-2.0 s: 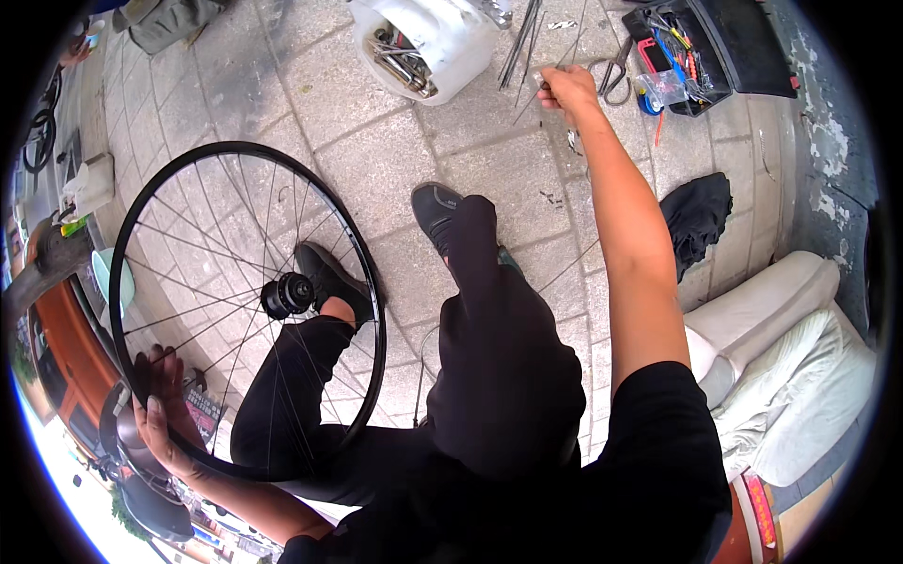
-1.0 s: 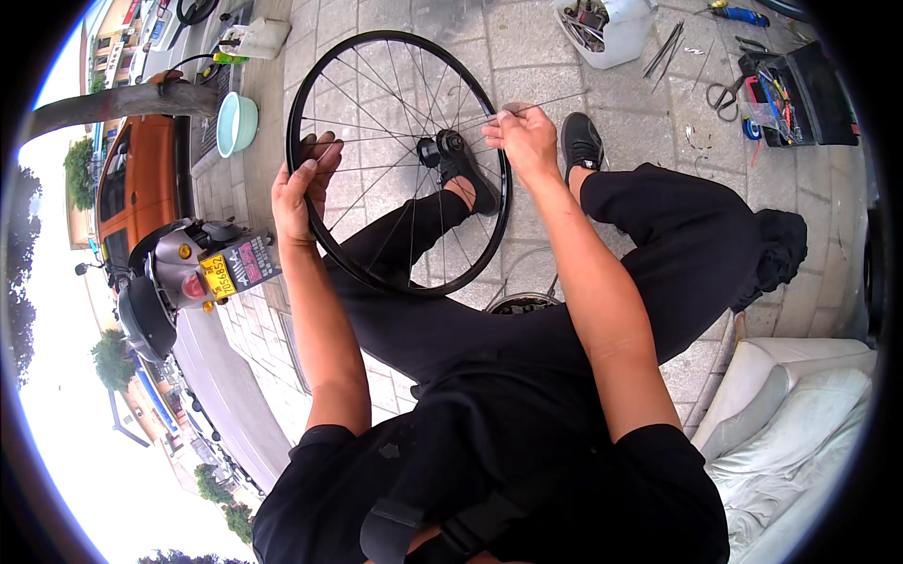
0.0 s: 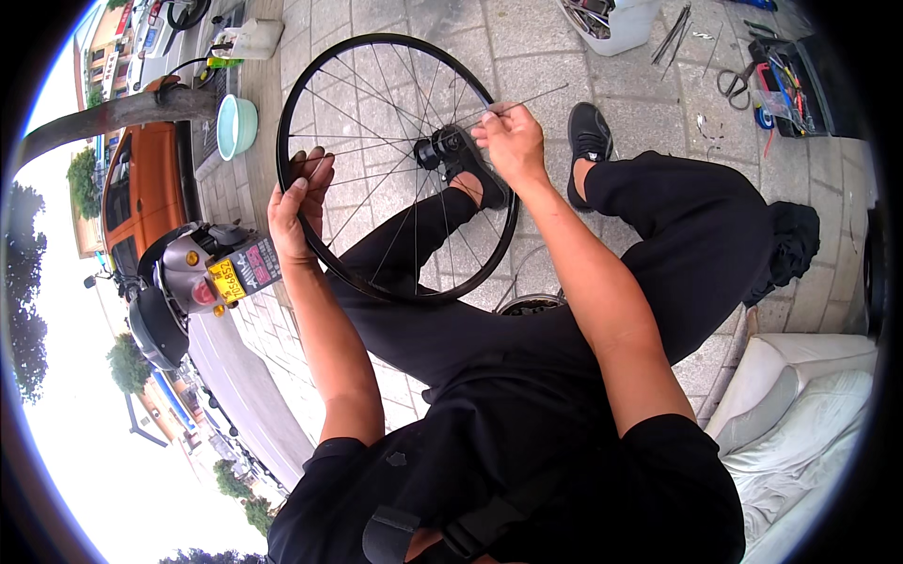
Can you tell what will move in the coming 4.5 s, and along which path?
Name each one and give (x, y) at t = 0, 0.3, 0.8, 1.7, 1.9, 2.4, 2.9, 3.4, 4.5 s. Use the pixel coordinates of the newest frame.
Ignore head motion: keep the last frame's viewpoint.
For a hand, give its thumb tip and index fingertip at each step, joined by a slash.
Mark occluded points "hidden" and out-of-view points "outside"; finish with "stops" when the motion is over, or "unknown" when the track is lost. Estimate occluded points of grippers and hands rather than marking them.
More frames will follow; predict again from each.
thin metal spoke: (505, 109) (495, 110) (477, 112) (472, 116) (472, 118) (462, 123) (471, 125) hidden hidden
left hand: (300, 182)/(306, 152) (300, 184)/(306, 153) (302, 180)/(308, 152) (301, 182)/(307, 153) (301, 183)/(308, 155) (302, 185)/(308, 156) (300, 187)/(305, 160) (303, 184)/(309, 157) (332, 153)/(336, 134)
right hand: (485, 114)/(487, 112) (478, 116)/(478, 115) (463, 120)/(462, 122) (455, 121)/(456, 119) (455, 123)/(457, 121) (443, 134)/(447, 130) (504, 80)/(497, 88) (468, 112)/(473, 125) (469, 129)/(482, 124)

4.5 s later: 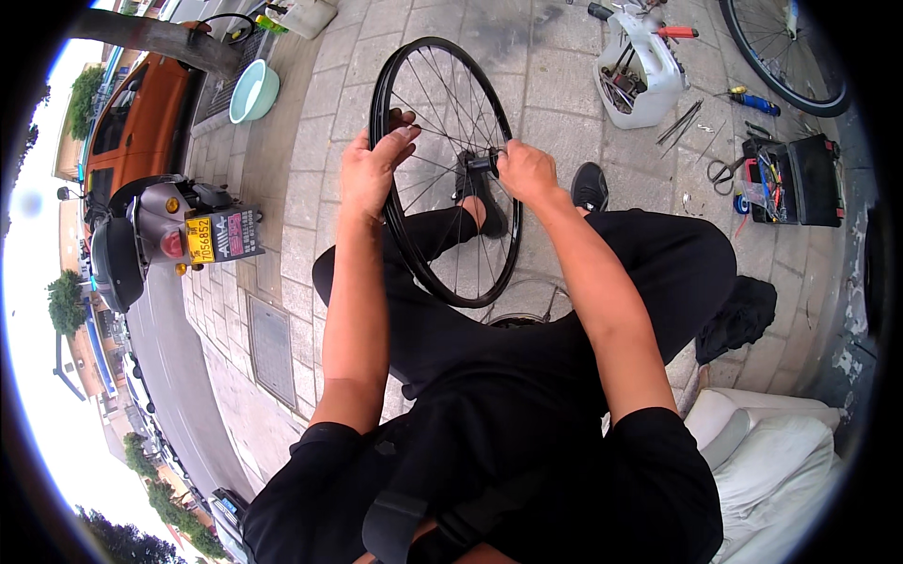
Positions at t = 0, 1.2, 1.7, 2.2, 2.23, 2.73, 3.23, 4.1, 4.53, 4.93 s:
black spoked bicycle wheel without tire: (461, 165) (475, 171) (488, 170) (484, 175) (481, 176) (495, 179) (498, 182) (494, 184) (491, 181) (502, 175)
thin metal spoke: hidden (461, 168) (460, 169) (444, 174) (445, 172) (485, 180) (497, 194) (519, 221) (527, 212) (531, 200)
left hand: (400, 129)/(402, 116) (449, 169)/(456, 168) (447, 176)/(456, 172) (437, 173)/(443, 171) (439, 172)/(444, 168) (490, 189)/(492, 179) (503, 232)/(515, 205) (534, 236)/(532, 230) (542, 214)/(533, 211) (532, 208)/(523, 204)
right hand: (502, 155)/(512, 156) (428, 99)/(460, 103) (438, 101)/(467, 104) (440, 106)/(468, 104) (443, 107)/(468, 105) (503, 96)/(508, 102) (522, 113)/(521, 107) (514, 118)/(515, 113) (506, 118)/(513, 123) (560, 195)/(552, 192)

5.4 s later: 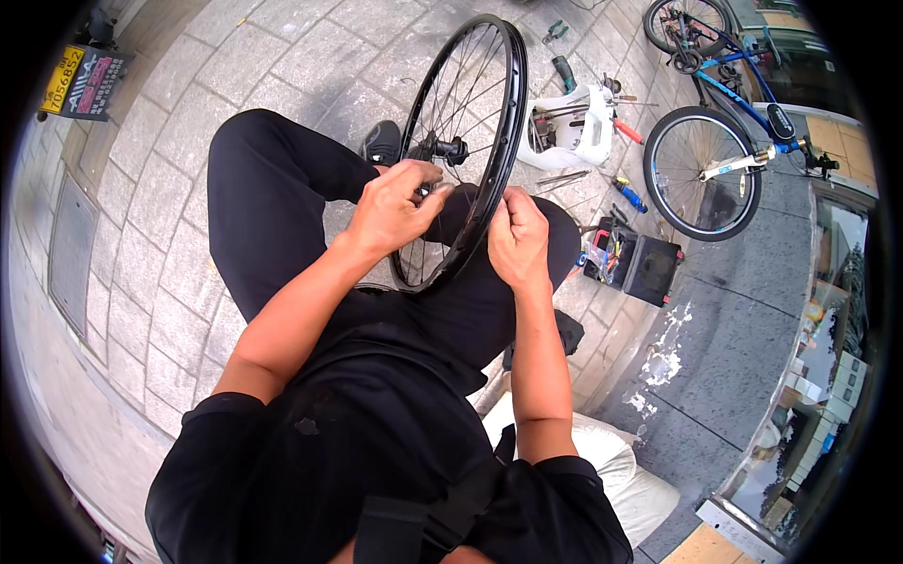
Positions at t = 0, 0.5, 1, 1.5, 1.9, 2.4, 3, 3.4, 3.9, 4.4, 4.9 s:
black spoked bicycle wheel without tire: (453, 151) (460, 151) (452, 149) (454, 150) (459, 154) (457, 162) (437, 151) (427, 141) (423, 144) stops
left hand: (445, 189)/(440, 176) (475, 183)/(478, 175) (446, 157)/(454, 150) (448, 144)/(474, 123) (471, 144)/(487, 135) (464, 234)/(449, 182) (381, 135)/(380, 117) (381, 64)/(384, 67) (365, 72)/(375, 58) (359, 160)/(369, 137) (371, 172)/(384, 147)
right hand: (499, 198)/(486, 195) (512, 184)/(506, 184) (492, 168)/(485, 168) (505, 154)/(498, 134) (521, 143)/(519, 139) (462, 231)/(464, 220) (394, 175)/(386, 177) (384, 193)/(380, 194) (397, 189)/(392, 188) (392, 154)/(383, 161) (393, 149)/(387, 161)

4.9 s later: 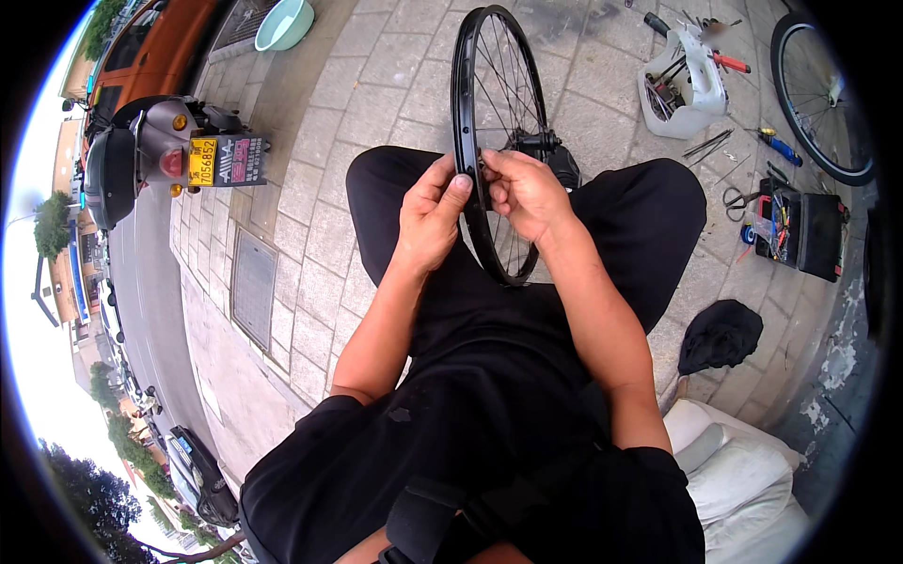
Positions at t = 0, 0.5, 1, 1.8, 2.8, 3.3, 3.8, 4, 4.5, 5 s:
black spoked bicycle wheel without tire: (511, 144) (505, 145) (537, 133) (559, 115) (568, 94) (567, 84) (565, 82) (547, 96) (540, 117) (517, 117)
left hand: (465, 177)/(476, 153) (472, 179)/(481, 155) (452, 137)/(469, 129) (458, 74)/(480, 74) (489, 83)/(496, 72) (508, 88)/(514, 81) (532, 97)/(536, 83) (536, 105)/(540, 92) (528, 119)/(533, 97) (503, 117)/(523, 107)
right hand: (489, 153)/(489, 165) (495, 155)/(493, 169) (519, 143)/(507, 156) (660, 259)/(659, 262) (658, 258)/(659, 264) (661, 254)/(655, 266) (672, 263)/(669, 271) (691, 245)/(687, 250) (598, 141)/(595, 134) (557, 143)/(555, 143)

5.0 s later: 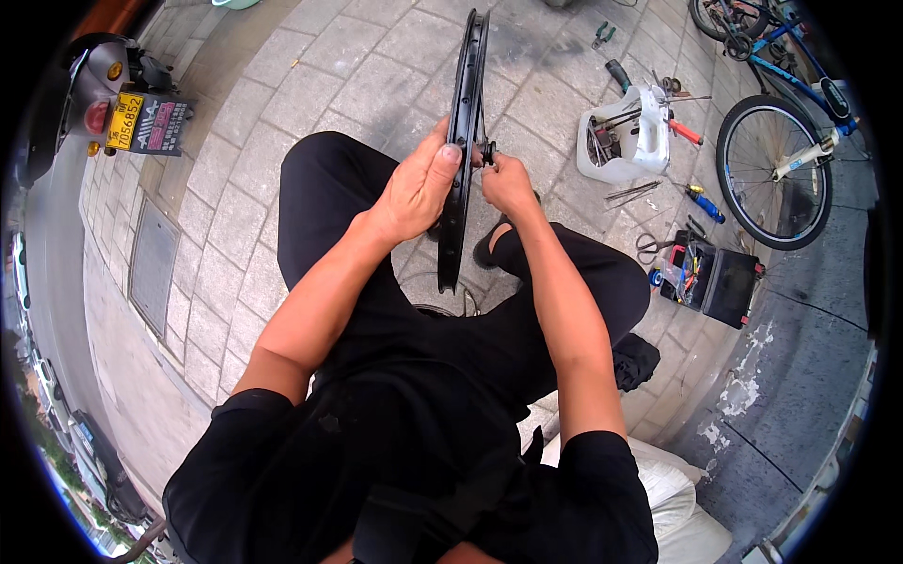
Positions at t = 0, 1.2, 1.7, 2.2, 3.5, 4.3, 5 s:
black spoked bicycle wheel without tire: (467, 151) (452, 156) (446, 158) (482, 164) (491, 176) (491, 171) (522, 162)
left hand: (455, 150)/(474, 139) (363, 170)/(379, 141) (379, 168)/(402, 150) (489, 208)/(477, 150) (538, 236)/(525, 173) (539, 223)/(525, 172) (577, 187)/(588, 184)
right hand: (488, 170)/(485, 169) (466, 172)/(459, 156) (430, 113)/(414, 80) (527, 168)/(521, 152) (552, 221)/(555, 211) (546, 237)/(548, 204) (599, 217)/(620, 184)

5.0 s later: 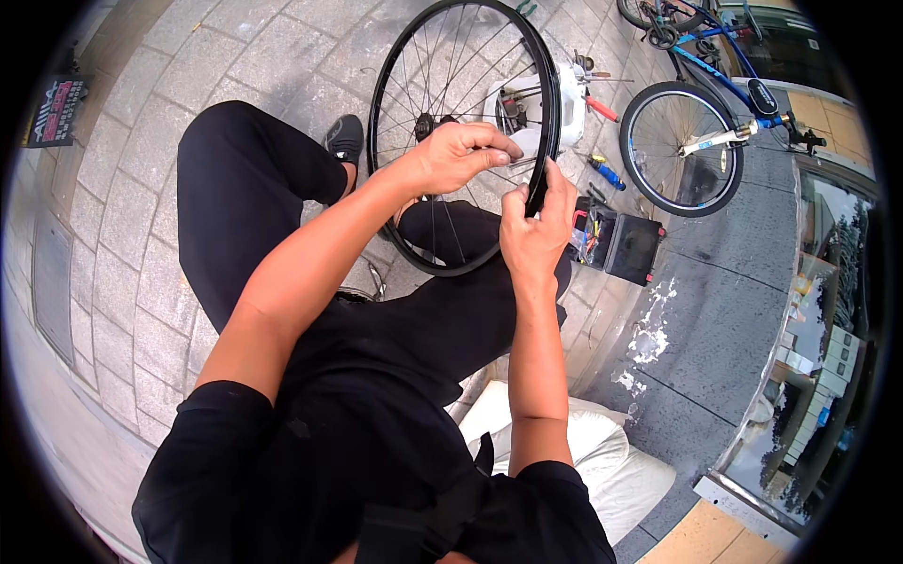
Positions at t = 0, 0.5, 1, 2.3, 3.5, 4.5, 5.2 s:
black spoked bicycle wheel without tire: (449, 133) (457, 131) (456, 128) (452, 123) (439, 118) (425, 116) (429, 116)
left hand: (506, 160)/(516, 157) (541, 165)/(552, 164) (542, 164)/(553, 163) (547, 161)/(549, 157) (515, 155)/(517, 154) (487, 169)/(476, 162) (472, 168)/(473, 163)
right hand: (527, 191)/(553, 160) (548, 198)/(568, 170) (546, 197)/(566, 167) (541, 189)/(563, 157) (510, 189)/(533, 153) (479, 201)/(501, 165) (470, 197)/(497, 162)

